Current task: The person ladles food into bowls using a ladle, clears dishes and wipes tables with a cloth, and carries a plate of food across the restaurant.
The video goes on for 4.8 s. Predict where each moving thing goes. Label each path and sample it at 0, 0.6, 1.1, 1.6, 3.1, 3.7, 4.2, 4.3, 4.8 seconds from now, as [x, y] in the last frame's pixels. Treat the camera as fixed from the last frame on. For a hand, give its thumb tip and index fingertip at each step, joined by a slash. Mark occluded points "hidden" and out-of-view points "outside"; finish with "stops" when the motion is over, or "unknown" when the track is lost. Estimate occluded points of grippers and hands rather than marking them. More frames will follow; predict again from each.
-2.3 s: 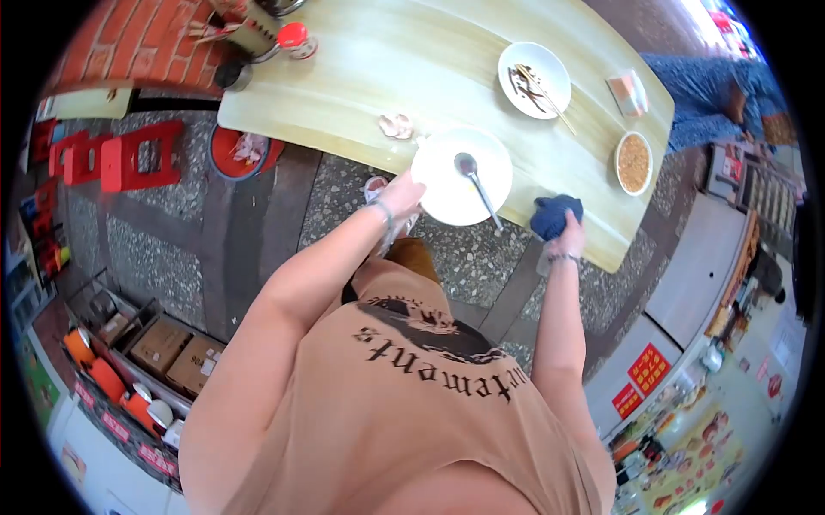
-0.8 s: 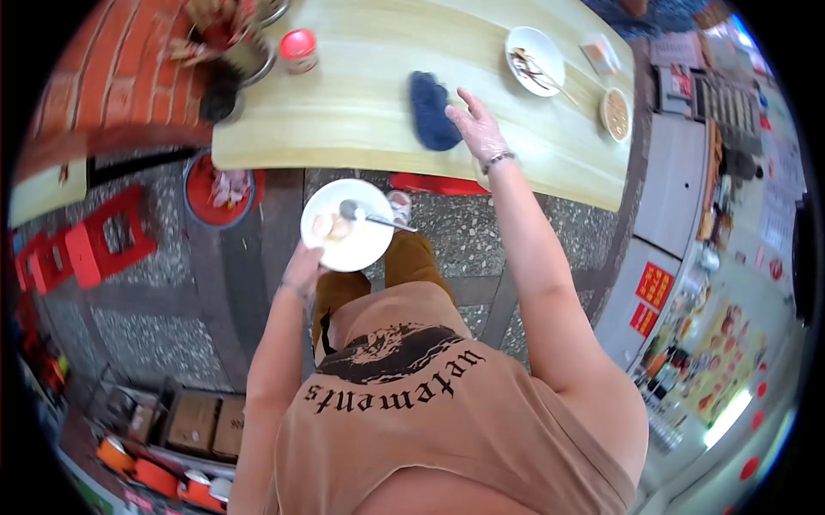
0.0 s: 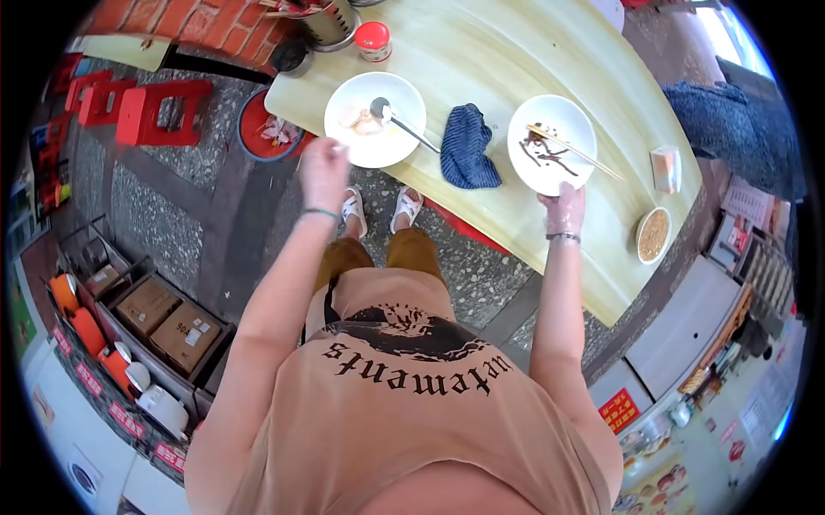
white bowl: [375, 118] [375, 118] [375, 118] [375, 118] [375, 118] [375, 118] [375, 118] [375, 118] [353, 124]
white bowl: [552, 144] [491, 137] [480, 141] [463, 145] [357, 111] [370, 71] [459, 64] stops
metal spoon: [398, 122] [384, 100] [439, 106] [454, 134] [396, 102] [439, 97] [514, 121] [509, 126] [384, 127]
pair of wooden chopsticks: [574, 151] [521, 134] [509, 136] [499, 155] [399, 140] [452, 170] [501, 196] [496, 208] [405, 220]
left hand: [350, 149]/[346, 136] [392, 131]/[400, 124] [417, 139]/[422, 132] [427, 158]/[418, 137] [318, 133]/[316, 88] [342, 100]/[331, 64] [426, 58]/[411, 47] [406, 63]/[389, 47] [331, 146]/[342, 129]
right hand: [565, 183]/[567, 170] [516, 174]/[519, 155] [505, 176]/[507, 157] [495, 177]/[496, 158] [415, 73]/[405, 78] [470, 103]/[459, 109] [547, 148]/[532, 136] [544, 151]/[529, 139] [420, 150]/[413, 142]

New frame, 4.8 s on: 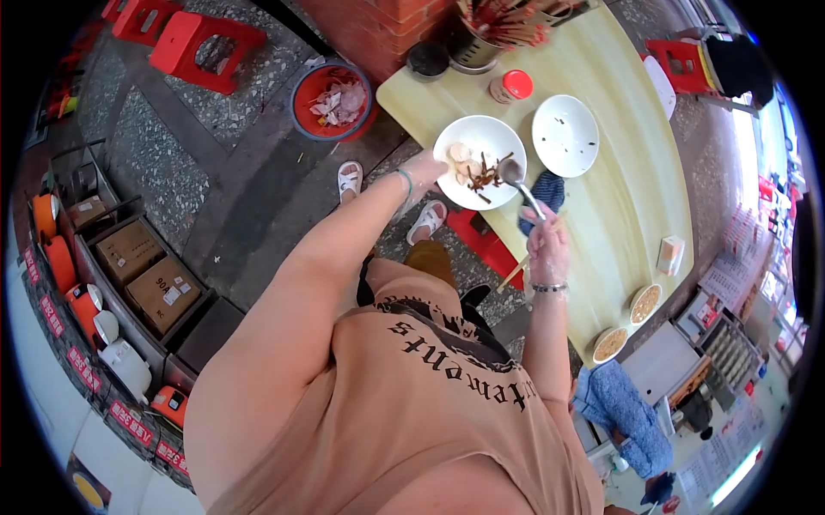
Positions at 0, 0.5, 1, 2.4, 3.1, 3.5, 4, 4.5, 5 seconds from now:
white bowl: [480, 162] [276, 123] [252, 105] [415, 138] [578, 142] [468, 159] [248, 172] [360, 150] [419, 141]
white bowl: [566, 135] [566, 135] [566, 135] [566, 135] hidden hidden hidden hidden [467, 123]
metal spoon: [520, 184] [310, 122] [283, 122] [411, 147] [571, 142] [472, 162] [263, 166] [363, 152] [421, 142]
blue cloth: [545, 197] [545, 197] [545, 197] [545, 197] [545, 197] [545, 197] [545, 197] [552, 195] [614, 90]
pair of wooden chopsticks: [517, 270] [335, 119] [297, 114] hidden [541, 273] [456, 225] hidden hidden hidden
crumpled tissue: [460, 160] [296, 109] hidden hidden hidden hidden hidden hidden hidden
left hand: [447, 171]/[454, 155] [275, 146]/[273, 135] [249, 120]/[247, 116] [369, 148]/[383, 135] [537, 136]/[533, 131] [421, 164]/[423, 147] [225, 201]/[227, 182] [317, 173]/[317, 156] [397, 163]/[386, 149]
right hand: [546, 218]/[537, 207] [326, 130]/[325, 136] [296, 122]/[297, 125] [474, 196]/[466, 195] [564, 285]/[553, 280] [475, 221]/[468, 218] [377, 135]/[408, 121] [546, 185]/[554, 173] [601, 76]/[603, 65]

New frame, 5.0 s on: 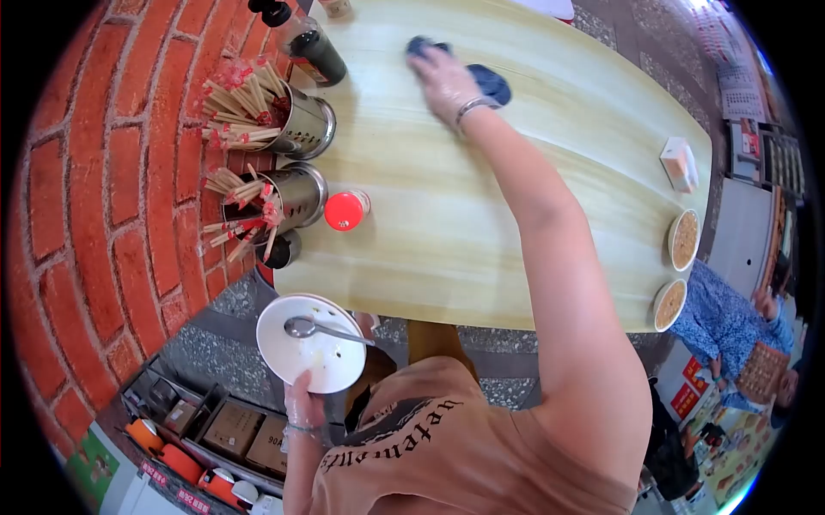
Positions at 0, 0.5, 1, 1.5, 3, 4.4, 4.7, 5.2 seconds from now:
white bowl: [311, 344] [302, 362] [279, 378] [197, 422] [100, 234] [87, 225] stops
white bowl: [329, 303] [329, 330] hidden hidden hidden [105, 225] [105, 225] [107, 243]
metal spoon: [320, 330] [310, 348] [285, 365] [198, 412] [104, 226] [90, 219] stops
blue cloth: [459, 72] [447, 108] [576, 253] [246, 359] [149, 295] [130, 285] [128, 279] [121, 210]
left hand: [308, 375]/[301, 355] [304, 389]/[301, 370] [282, 406]/[280, 386] [209, 438]/[205, 421] [103, 251]/[104, 243] [89, 240]/[91, 238] [92, 245]/[100, 245] [103, 267]/[104, 257]
right hand: [428, 77]/[418, 62] [409, 119]/[400, 101] [557, 252]/[570, 233] [242, 375]/[223, 365] [126, 305]/[128, 287] [112, 292]/[112, 277] [109, 287]/[110, 271] [108, 223]/[110, 206]

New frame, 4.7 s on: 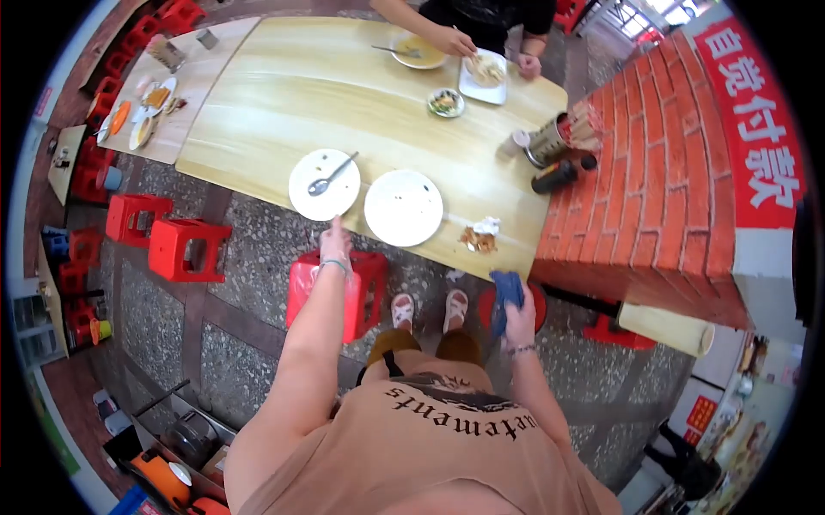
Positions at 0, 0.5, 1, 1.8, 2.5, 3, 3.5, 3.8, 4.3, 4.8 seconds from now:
white bowl: [404, 207] [403, 234] [436, 301] [468, 322] [519, 331] [511, 343] [361, 398] [311, 384] [273, 312] [242, 218]
blue cloth: [505, 299] [514, 219] [472, 216] [534, 324] [522, 327] [536, 321] [490, 339] [360, 348] [382, 260] [408, 267]
food scraps and tissue: [481, 236] [481, 236] [474, 244] [476, 317] [530, 318] hidden hidden hidden hidden hidden
left hand: [337, 218]/[339, 226] [387, 264]/[382, 250] [415, 316]/[413, 304] [450, 333]/[444, 320] [516, 335]/[516, 337] [501, 350]/[496, 344] [358, 427]/[364, 414] [320, 417]/[318, 398] [266, 356]/[273, 328] [214, 261]/[239, 242]
right hand: [507, 302]/[513, 282] [516, 224]/[521, 207] [477, 228]/[469, 214] [545, 326]/[543, 312] [528, 331]/[523, 323] [541, 324]/[537, 313] [504, 333]/[496, 326] [365, 340]/[360, 334] [370, 239]/[372, 245] [395, 241]/[399, 240]

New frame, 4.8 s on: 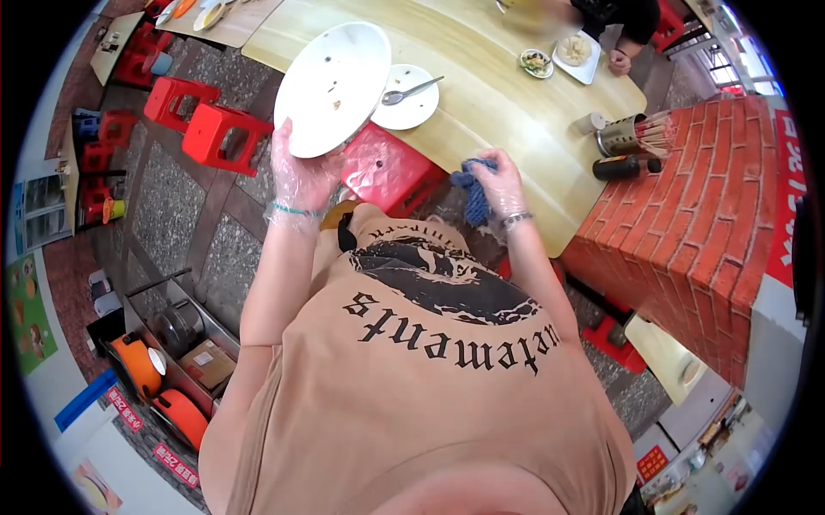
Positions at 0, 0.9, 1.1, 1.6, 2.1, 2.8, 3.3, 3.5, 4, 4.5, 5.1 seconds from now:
white bowl: [406, 98] [395, 96] [368, 81] [340, 68] [279, 28] stops
white bowl: [331, 89] [337, 74] [349, 70] hidden hidden hidden hidden hidden hidden hidden hidden
metal spoon: [407, 93] [402, 90] [376, 74] [347, 64] [284, 31] stops
blue cloth: [474, 191] [425, 186] [409, 164] [393, 154] [330, 96] [268, 122] [185, 115] [198, 78] [214, 61] [254, 28] [248, 34]
left hand: [288, 120]/[320, 111] [316, 76]/[323, 77] [330, 80]/[337, 87] [317, 74]/[324, 72] [256, 32]/[261, 32] [186, 108]/[190, 100] [149, 112]/[154, 102] [146, 86]/[152, 75] [162, 48]/[169, 42] [189, 12]/[194, 11] [192, 16]/[198, 18]
right hand: [470, 162]/[473, 163] [409, 121]/[413, 136] [385, 101]/[396, 116] [359, 95]/[371, 97] [300, 48]/[310, 50] [224, 81]/[227, 85] [163, 77]/[163, 80] [167, 49]/[163, 55] [184, 30]/[181, 32] outside outside

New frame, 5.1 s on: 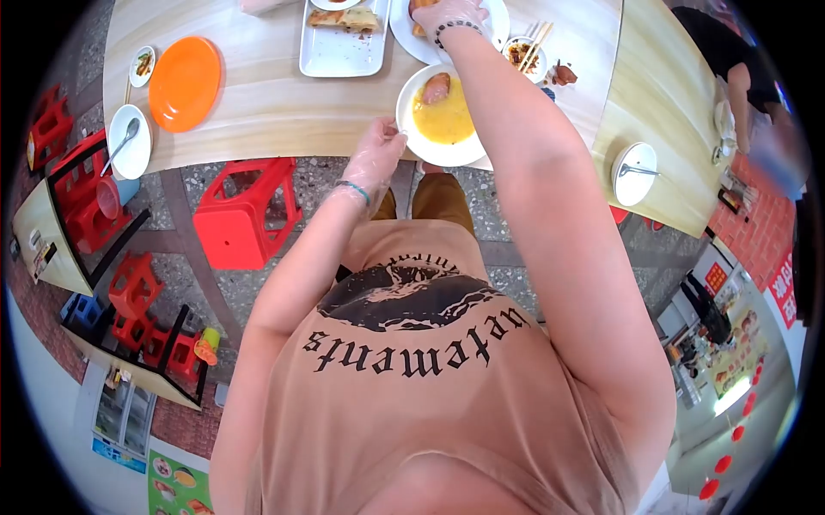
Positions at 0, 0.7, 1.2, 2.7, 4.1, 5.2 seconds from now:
fried dough sticks: [427, 14] [521, 52] [511, 68] [510, 97] [492, 107] [305, 63]
pink sausage slice: hidden hidden hidden hidden [412, 63] [425, 11]
left hand: [406, 135]/[399, 123] [439, 90]/[443, 76] [432, 87]/[438, 76] [420, 82]/[420, 61] [411, 61]/[398, 52] [307, 76]/[313, 76]
right hand: [417, 10]/outside [526, 36]/[532, 16] [517, 62]/[527, 47] [521, 100]/[560, 81] [497, 109]/[533, 86] [300, 48]/[297, 11]

